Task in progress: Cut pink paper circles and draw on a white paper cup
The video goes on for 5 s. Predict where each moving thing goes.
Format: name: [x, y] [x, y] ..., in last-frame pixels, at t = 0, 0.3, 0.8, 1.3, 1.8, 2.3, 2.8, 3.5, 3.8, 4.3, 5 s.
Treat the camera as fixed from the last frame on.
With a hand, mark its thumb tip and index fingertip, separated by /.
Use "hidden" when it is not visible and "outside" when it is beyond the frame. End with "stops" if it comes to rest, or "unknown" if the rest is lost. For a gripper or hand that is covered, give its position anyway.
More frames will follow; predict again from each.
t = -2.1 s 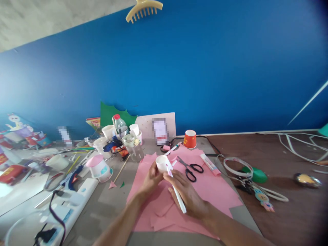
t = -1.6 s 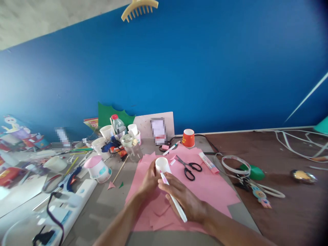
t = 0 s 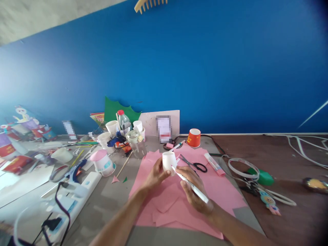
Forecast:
white marker with pink band: [193, 187] [192, 185] [193, 185] [193, 185] [193, 185] [192, 184] [194, 184] [193, 181] [193, 180] [196, 175] [198, 175]
right hand: [183, 181]/[176, 171] [183, 180]/[176, 171] [183, 177]/[176, 172] [184, 177]/[176, 173] [183, 177]/[177, 173] [183, 177]/[176, 172] [184, 176]/[178, 175] [184, 175]/[177, 172] [185, 174]/[179, 171] [188, 169]/[183, 167] [190, 168]/[184, 170]

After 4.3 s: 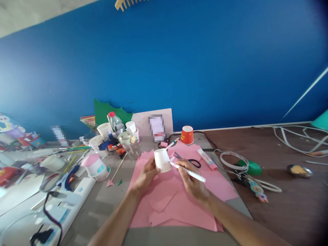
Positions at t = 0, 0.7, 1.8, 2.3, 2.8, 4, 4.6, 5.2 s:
white marker with pink band: [189, 172] [191, 171] [189, 164] [181, 164] [180, 163] [187, 180] [194, 172] [191, 175]
small white marker cap: [172, 159] [172, 159] [172, 159] hidden hidden [171, 177] [165, 173] [167, 175]
left hand: [161, 169]/[163, 154] [160, 169]/[162, 153] [160, 165]/[157, 153] [162, 169]/[156, 154] unknown
right hand: [180, 167]/[176, 165] [182, 166]/[177, 168] [184, 161]/[180, 152] [181, 167]/[172, 157] [178, 166]/[169, 158] [180, 177]/[174, 165] [192, 165]/[183, 174] [186, 167]/[180, 178]

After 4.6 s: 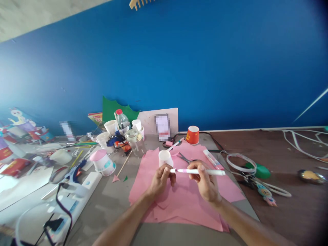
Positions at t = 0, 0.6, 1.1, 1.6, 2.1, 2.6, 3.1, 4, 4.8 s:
white paper cup: [165, 159] [165, 159] [165, 159] [165, 159] [165, 159] [167, 163] [165, 163] [171, 168] [171, 167]
white marker with pink band: [202, 172] [198, 174] [202, 183] [192, 159] [191, 153] [190, 153] [188, 156] [186, 156] [186, 157]
small white marker cap: [172, 171] [174, 173] [175, 177] [191, 146] [193, 145] [193, 145] [192, 147] [189, 147] hidden
left hand: [170, 166]/[173, 175] [170, 168]/[173, 180] [170, 170]/[173, 181] [164, 163]/[158, 155] [168, 166]/[159, 152] [169, 170]/[165, 156] [164, 165]/[163, 155] [169, 175]/[169, 157] [162, 162]/[162, 162]
right hand: [199, 164]/[190, 173] [193, 166]/[186, 176] [192, 174]/[184, 180] [189, 160]/[188, 150] [183, 165]/[180, 154] [187, 162]/[183, 158] [192, 160]/[186, 156] [194, 153]/[190, 149] [176, 141]/[176, 142]

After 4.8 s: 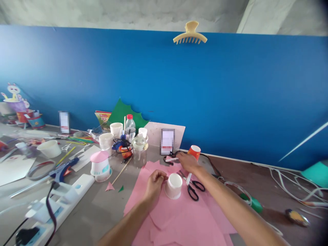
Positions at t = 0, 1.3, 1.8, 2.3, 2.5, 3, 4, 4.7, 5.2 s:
white paper cup: [174, 185] [174, 185] [174, 185] [174, 185] [174, 185] [175, 185] [177, 180] [174, 176] [173, 175]
white marker with pink band: [189, 179] [189, 179] [193, 176] [200, 173] stops
white marker with teal band: [173, 159] [169, 182] [162, 179] [173, 201] [179, 199] [201, 182] [203, 187] [203, 204] [198, 204]
left hand: [165, 177]/[165, 177] [155, 163]/[155, 171] [155, 165]/[155, 172] [171, 188]/[169, 191] [165, 178]/[168, 185] [168, 197]/[172, 175] [181, 195]/[176, 175] [177, 191]/[174, 175] [178, 189]/[171, 172]
right hand: [178, 158]/[177, 159] [183, 191]/[186, 200] [197, 175]/[192, 172] [175, 204]/[174, 206] [179, 203]/[182, 207] [193, 177]/[192, 170] [195, 183]/[194, 167] [192, 192]/[187, 187] [186, 192]/[181, 189]

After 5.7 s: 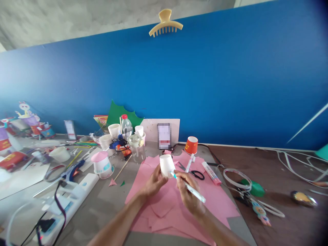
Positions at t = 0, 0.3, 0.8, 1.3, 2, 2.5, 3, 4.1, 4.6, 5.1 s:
white marker with teal band: [189, 188] [190, 186] [190, 186] [190, 186] [191, 185] [189, 187] [192, 183] [192, 182] [192, 184] [193, 180]
right hand: [179, 178]/[175, 177] [180, 177]/[176, 177] [180, 176]/[176, 177] [180, 177]/[176, 177] [181, 176]/[177, 177] [180, 178]/[176, 179] [182, 174]/[179, 176] [183, 173]/[180, 175] [182, 175]/[179, 177] [183, 172]/[181, 174]

